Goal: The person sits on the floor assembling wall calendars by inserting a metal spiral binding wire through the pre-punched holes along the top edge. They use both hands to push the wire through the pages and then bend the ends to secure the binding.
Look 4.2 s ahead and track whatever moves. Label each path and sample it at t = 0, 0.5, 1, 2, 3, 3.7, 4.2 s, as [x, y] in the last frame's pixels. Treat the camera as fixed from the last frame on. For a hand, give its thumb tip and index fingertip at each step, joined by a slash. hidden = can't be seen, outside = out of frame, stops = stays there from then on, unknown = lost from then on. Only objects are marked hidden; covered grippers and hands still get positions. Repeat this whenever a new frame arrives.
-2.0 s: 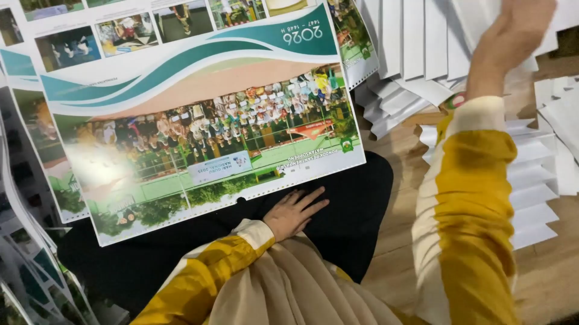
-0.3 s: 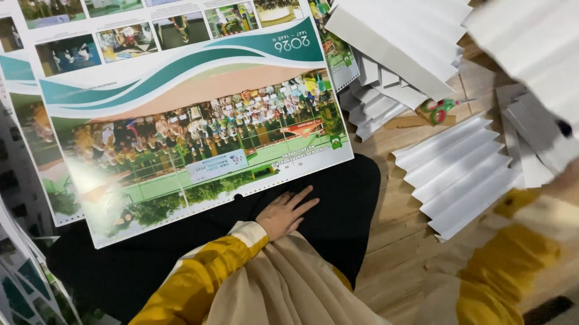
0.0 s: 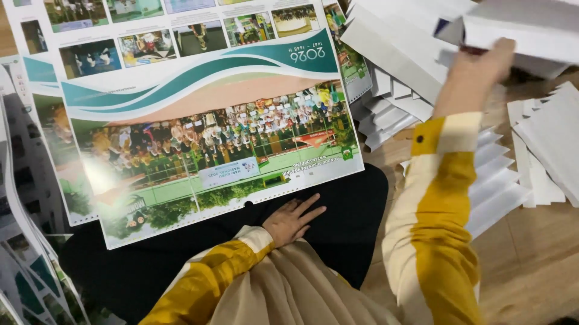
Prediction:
white accordion-folded paper sheet: [523, 29] [461, 82] stops
white accordion-folded paper sheet: [484, 181] [484, 181] [467, 186] hidden [438, 56] stops
left hand: [308, 228]/[324, 209] [308, 229]/[323, 208] [310, 228]/[324, 209] [308, 224]/[323, 206] [305, 225]/[319, 205] [303, 224]/[317, 206] [292, 236]/[304, 216]
right hand: [494, 46]/[496, 53] [420, 49]/[417, 49] [466, 229]/[476, 249] unknown

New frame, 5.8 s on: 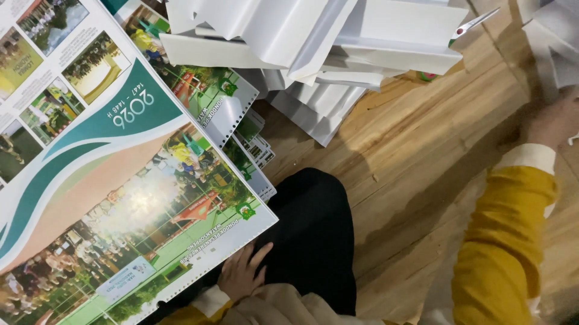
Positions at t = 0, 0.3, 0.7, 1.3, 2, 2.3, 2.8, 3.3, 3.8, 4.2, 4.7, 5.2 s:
stack of pleated white paper holding wires: [556, 50] [550, 88] [484, 158] [457, 183] [473, 169] stops
2026 wall calendar with green cover: [81, 194] [81, 194] [81, 194] [81, 194] [88, 202] [82, 213] [82, 226] [71, 228] stops
white spiral binding wire: hidden hidden hidden hidden hidden hidden hidden [425, 167] [294, 285] [228, 272] [223, 324] [240, 286]
left hand: [265, 268]/[270, 244] [266, 262]/[271, 242] [266, 268]/[272, 245] [228, 300]/[236, 280] [173, 297]/[182, 284] [183, 292]/[188, 285] [180, 294]/[187, 285] [255, 308]/[255, 296] [243, 315]/[246, 287] [199, 297]/[209, 278] outside/[233, 298] [219, 306]/[225, 282]
right hand: [538, 106]/[560, 97] [497, 134]/[506, 127] [411, 203]/[418, 197] [408, 200]/[419, 198] [390, 213]/[405, 208] [277, 225]/[275, 207] [316, 200]/[316, 183] [403, 180]/[416, 179] [305, 267]/[313, 251] [233, 275]/[234, 262] [228, 318]/[207, 306] [270, 288]/[277, 267]

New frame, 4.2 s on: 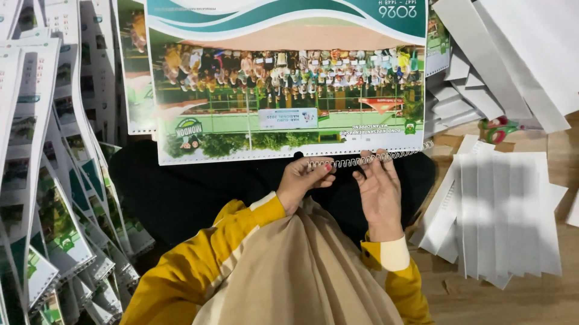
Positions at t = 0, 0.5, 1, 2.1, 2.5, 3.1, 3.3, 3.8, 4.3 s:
white spiral binding wire: [369, 159] [388, 177] [361, 177] [364, 155] stops
left hand: [328, 166]/[331, 161] [348, 211]/[341, 186] [343, 180]/[343, 171] [341, 156]/[342, 160] [340, 154]/[345, 161] [334, 154]/[340, 160] [334, 154]/[339, 160] [333, 153]/[335, 162] [335, 153]/[321, 163]
right hand: [376, 161]/[378, 154] [396, 174]/[391, 155] [395, 187]/[396, 179] [393, 150]/[386, 155] [393, 149]/[387, 157] [391, 151]/[385, 153] [389, 151]/[383, 153] [388, 150]/[384, 154] [390, 150]/[392, 151]

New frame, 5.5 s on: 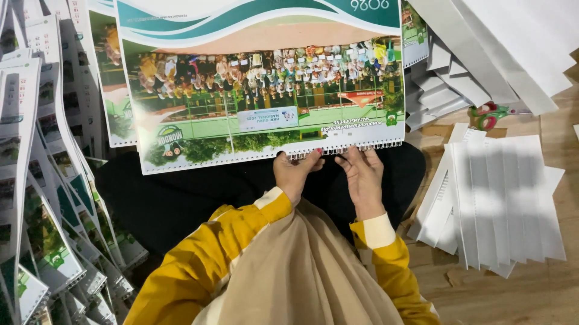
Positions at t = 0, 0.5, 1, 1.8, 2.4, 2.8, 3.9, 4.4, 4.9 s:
white spiral binding wire: [345, 151] [347, 150] [348, 150] [349, 151] [344, 149] [350, 147] [355, 145] [351, 140] [351, 140]
white spiral binding wire: hidden hidden hidden hidden hidden hidden hidden [468, 179] [453, 185]
left hand: [322, 149]/[310, 157] [319, 155]/[310, 162] [329, 153]/[322, 154] [320, 154]/[310, 160] [305, 152]/[297, 164] [290, 150]/[289, 159] [301, 143]/[294, 159] [309, 165]/[312, 166] [313, 187]/[317, 173]
right hand: [351, 146]/[354, 147] [358, 146]/[354, 143] [370, 143]/[365, 143] [384, 140]/[378, 146] [389, 140]/[383, 141] [341, 145]/[340, 143] [440, 149]/[433, 149] [458, 189]/[470, 193] [448, 171]/[446, 171]

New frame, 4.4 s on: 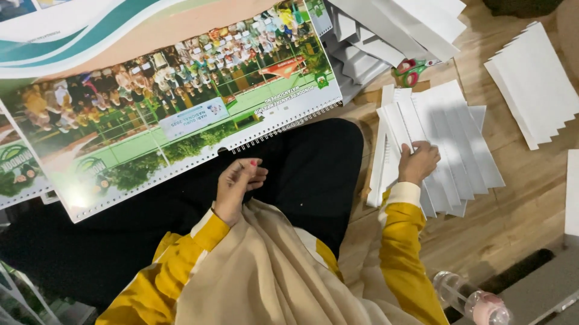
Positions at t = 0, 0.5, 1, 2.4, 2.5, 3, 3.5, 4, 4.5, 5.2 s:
2026 wall calendar with green cover: [163, 59] [163, 59] [163, 59] [152, 47] [153, 48] [157, 48] [159, 46] [161, 46] stops
white spiral binding wire: [412, 135] [394, 143] [190, 195] [164, 179] [164, 180] [167, 179] [168, 178] [170, 179] stops
left hand: [254, 161]/[259, 161] [264, 183]/[265, 167] [163, 204]/[161, 193] [122, 188]/[130, 198] [122, 187]/[130, 197] [125, 184]/[137, 192] [133, 186]/[136, 188] [133, 187]/[135, 190] [137, 189]/[139, 192] [136, 186]/[135, 186]
right hand: [405, 147]/[416, 147] [386, 131]/[384, 131] [231, 193]/[227, 188] [206, 160]/[217, 162] [207, 161]/[217, 162] [204, 162]/[214, 161] [206, 160]/[214, 162] [211, 160]/[217, 157] [205, 159]/[212, 164] [209, 160]/[213, 160]

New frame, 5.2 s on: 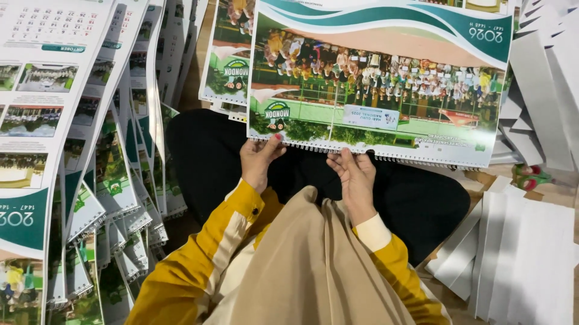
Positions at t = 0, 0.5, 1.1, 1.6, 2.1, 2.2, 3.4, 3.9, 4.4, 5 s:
white spiral binding wire: [308, 148] [307, 147] [308, 150] [307, 149] [307, 150] [307, 150] [308, 150] [314, 159] [358, 184] [356, 185]
left hand: [277, 137]/[273, 136] [278, 141]/[273, 141] [284, 141]/[278, 145] [274, 141]/[270, 142] [270, 140]/[268, 141] [271, 139]/[268, 140] [269, 140]/[268, 139] [260, 142]/[258, 135] [260, 145]/[245, 118] [258, 145]/[246, 120]
right hand: [346, 150]/[346, 152] [346, 148]/[345, 155] [332, 149]/[332, 155] [323, 145]/[329, 157] [324, 148]/[326, 155] [320, 149]/[322, 155] [314, 147]/[314, 153] [323, 157]/[325, 161] [359, 165]/[364, 161] [364, 164]/[372, 156]

